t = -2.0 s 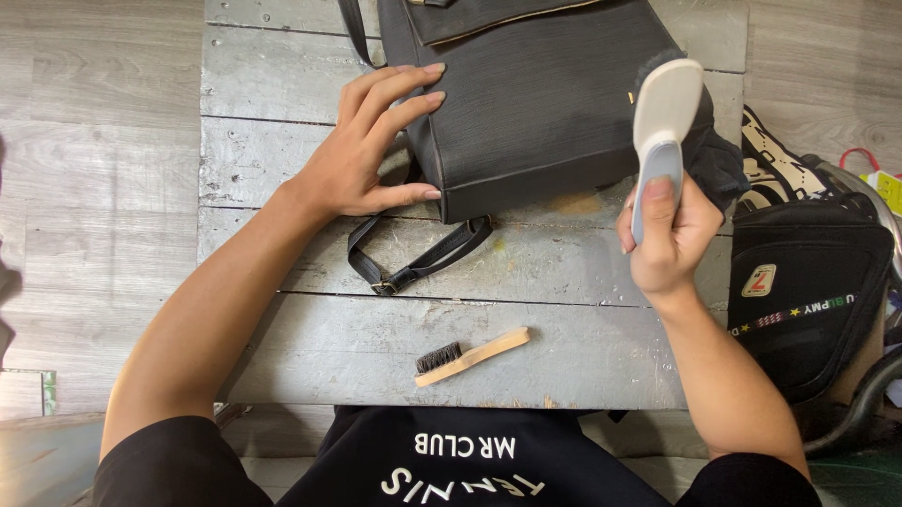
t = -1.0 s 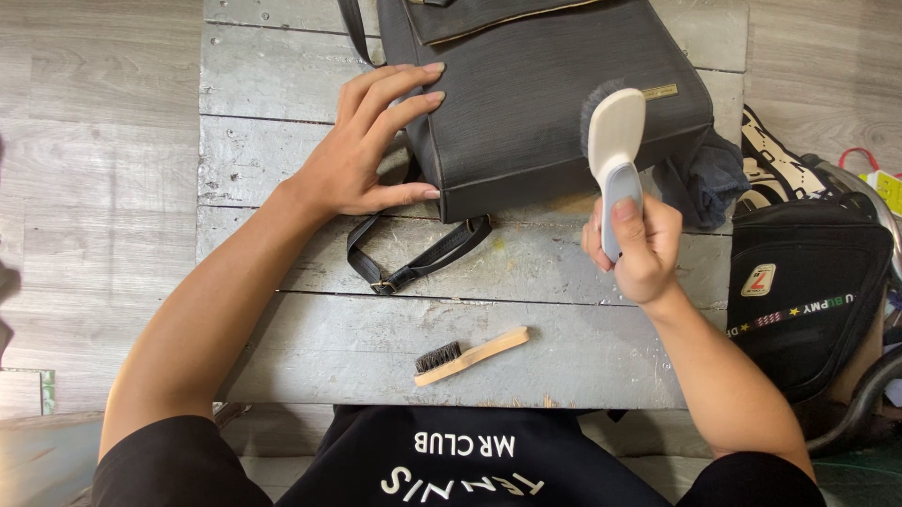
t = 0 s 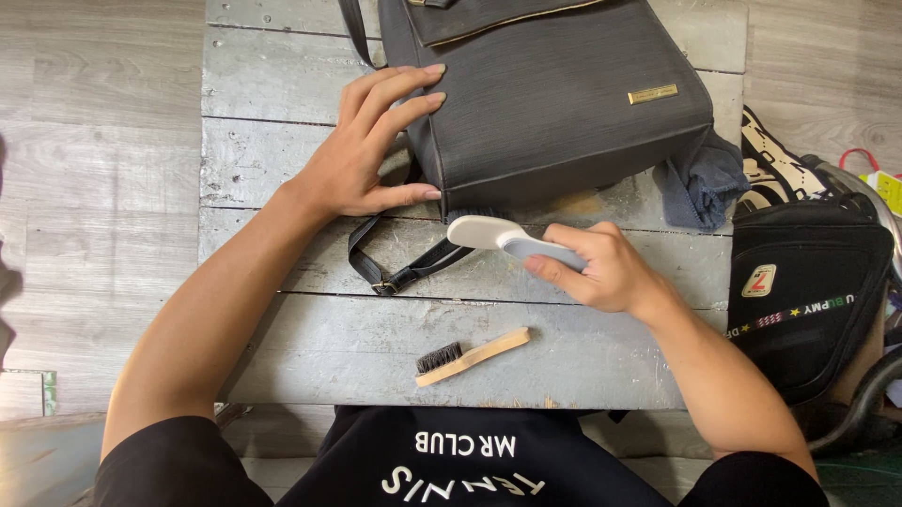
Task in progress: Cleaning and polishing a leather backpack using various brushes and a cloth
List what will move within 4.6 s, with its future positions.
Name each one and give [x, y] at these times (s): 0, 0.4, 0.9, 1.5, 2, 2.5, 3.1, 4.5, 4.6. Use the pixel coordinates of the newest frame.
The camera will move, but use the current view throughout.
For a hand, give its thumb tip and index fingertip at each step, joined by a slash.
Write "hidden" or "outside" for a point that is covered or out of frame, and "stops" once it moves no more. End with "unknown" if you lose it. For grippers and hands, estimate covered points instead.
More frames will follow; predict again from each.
dark leather backpack: [543, 93] [542, 93] [543, 92] [544, 92] [544, 91] [532, 90] [514, 76] stops
white shoe brush with gray-blue handle: [513, 241] [602, 181] [556, 210] [537, 222] [766, 101] [713, 118] [524, 219] [549, 210] [546, 212]
left hand: [439, 195]/[439, 103] [439, 195]/[439, 103] [439, 194]/[439, 100] [439, 195]/[439, 102] [431, 198]/[441, 101] [428, 236]/[439, 111] [434, 196]/[417, 101] stops
right hand: [532, 265]/[561, 273] [611, 212]/[599, 241] [578, 234]/[573, 254] [551, 256]/[555, 274] [709, 140]/[705, 164] [635, 160]/[668, 175] [549, 249]/[563, 273] [557, 238]/[546, 259] [556, 240]/[545, 259]

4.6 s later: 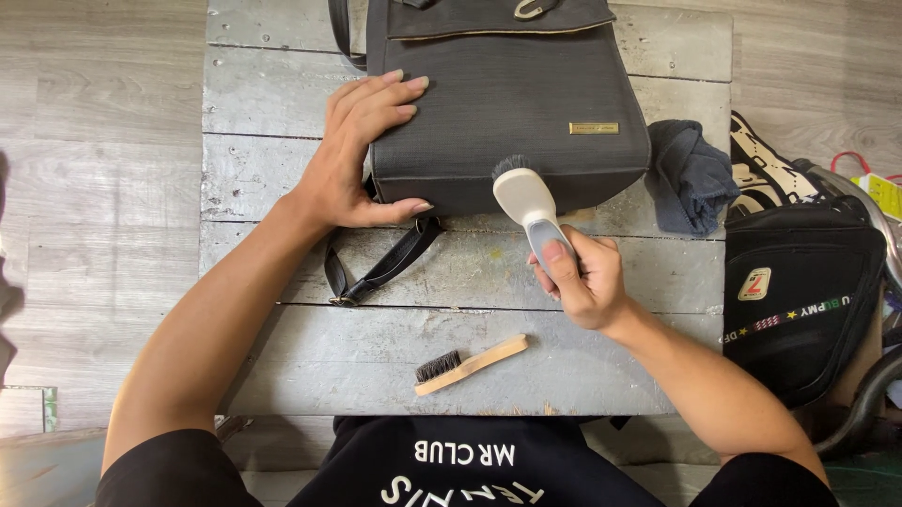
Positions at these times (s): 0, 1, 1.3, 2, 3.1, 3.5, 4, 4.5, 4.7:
white shoe brush with gray-blue handle: [538, 221] [555, 213] [535, 228] [601, 200] [549, 217] [587, 201] [564, 211] [574, 209] [630, 193]
right hand: [549, 249]/[538, 267] [553, 253]/[546, 262] [534, 264]/[524, 273] [588, 238]/[573, 255] [550, 253]/[542, 264] [581, 236]/[568, 254] [563, 248]/[549, 272] [576, 245]/[557, 265] [615, 229]/[585, 254]

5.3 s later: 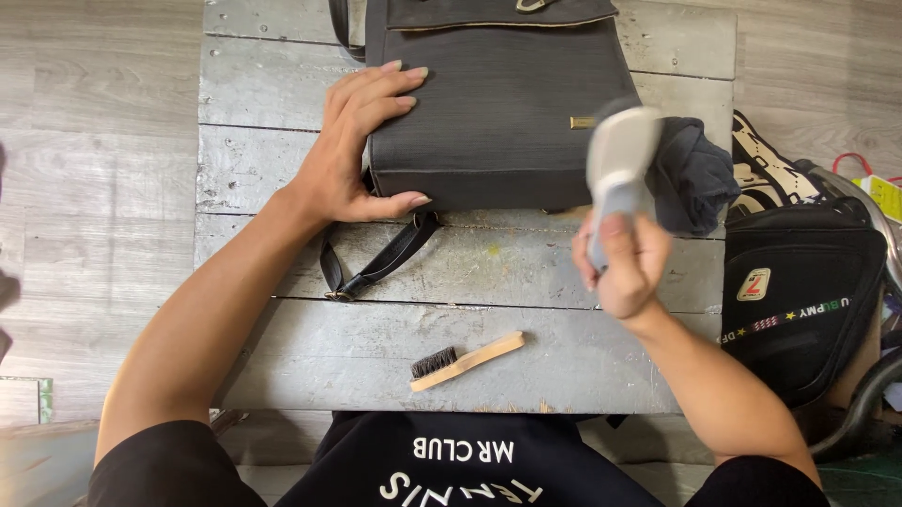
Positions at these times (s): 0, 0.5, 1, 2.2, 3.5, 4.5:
white shoe brush with gray-blue handle: [616, 183] [634, 177] [538, 218] [628, 175] [617, 177] [585, 187]
right hand: [607, 224]/[584, 241] [620, 216]/[591, 232] [542, 253]/[530, 268] [622, 213]/[592, 234] [610, 212]/[579, 234] [586, 224]/[562, 244]

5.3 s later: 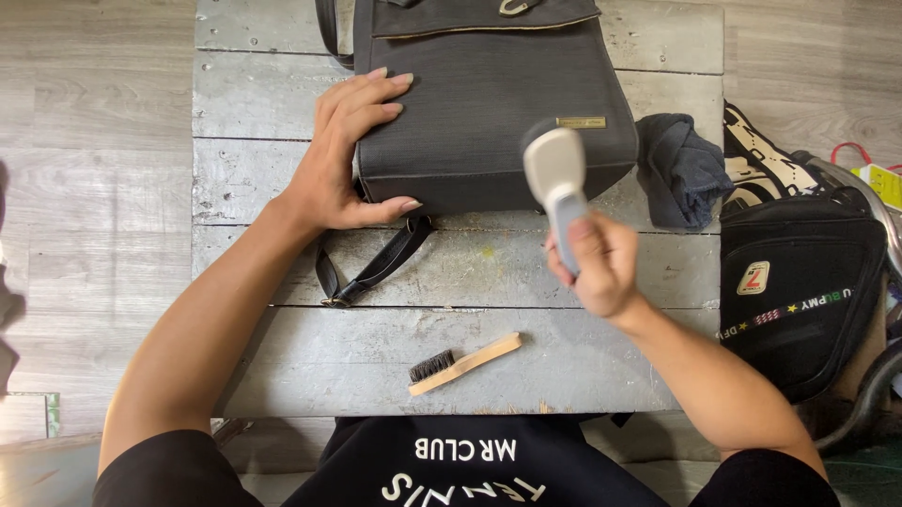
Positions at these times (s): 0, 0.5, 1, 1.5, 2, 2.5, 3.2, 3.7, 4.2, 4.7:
white shoe brush with gray-blue handle: [564, 196] [602, 179] [603, 177] [573, 193] [593, 181] [666, 146] [690, 123] [669, 125] [638, 117] [627, 118]
right hand: [575, 230]/[552, 252] [612, 215]/[575, 247] [611, 213]/[575, 239] [576, 227]/[551, 256] [595, 217]/[572, 242] [605, 190]/[652, 195] [664, 168]/[727, 161] [689, 166]/[720, 137] [649, 146]/[664, 80] [642, 134]/[708, 165]

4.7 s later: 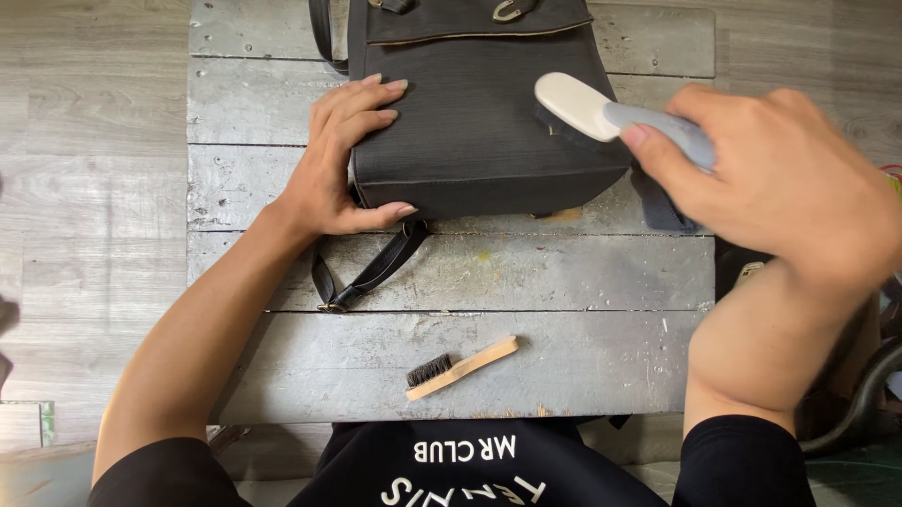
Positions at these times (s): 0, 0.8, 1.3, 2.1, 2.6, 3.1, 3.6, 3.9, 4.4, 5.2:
white shoe brush with gray-blue handle: [622, 120] [576, 129] [566, 114] [642, 149] [626, 140] [599, 147] [618, 117] [576, 99] [623, 101] [594, 89]
right hand: [636, 136]/[702, 165] [583, 155]/[639, 149] [573, 139]/[625, 137] [650, 181]/[707, 182] [635, 171]/[699, 182] [602, 178]/[674, 180] [622, 145]/[689, 154] [576, 127]/[638, 124] [631, 118]/[670, 152] [607, 107]/[661, 133]

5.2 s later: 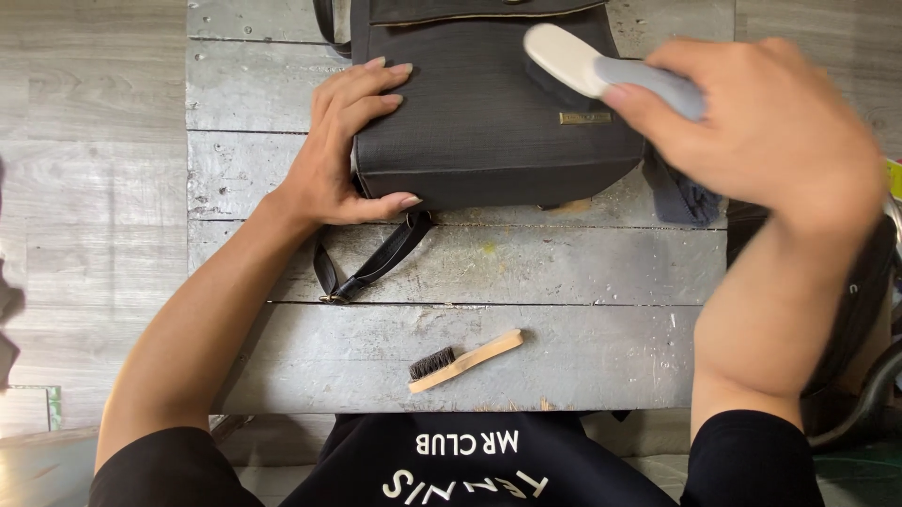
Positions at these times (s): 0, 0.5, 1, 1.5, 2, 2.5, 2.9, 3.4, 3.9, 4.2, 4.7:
dark leather backpack: [492, 77] [496, 78] [503, 137] [499, 144] [497, 145] [496, 144] [492, 146] [492, 146] [499, 142] stops
white shoe brush with gray-blue handle: [605, 75] [639, 31] [596, 88] [613, 165] [574, 225] [564, 247] [595, 235] [590, 153] [508, 176] [528, 200] [513, 157]
left hand: [417, 202]/[398, 107] [350, 138]/[386, 51] [342, 183]/[422, 134] [350, 172]/[423, 108] [350, 171]/[421, 108] [351, 166]/[423, 106] [351, 168]/[421, 103] [349, 168]/[421, 104] [343, 171]/[418, 105] [351, 174]/[423, 108] [352, 173]/[423, 108]
right hand: [617, 94]/[673, 122] outside/[644, 23] [606, 78]/[642, 125] [627, 192]/[688, 208] [592, 264]/[639, 244] [579, 283]/[640, 266] [612, 254]/[619, 250] [594, 166]/[626, 177] [515, 204]/[560, 184] [544, 228]/[579, 209] [522, 183]/[567, 168]

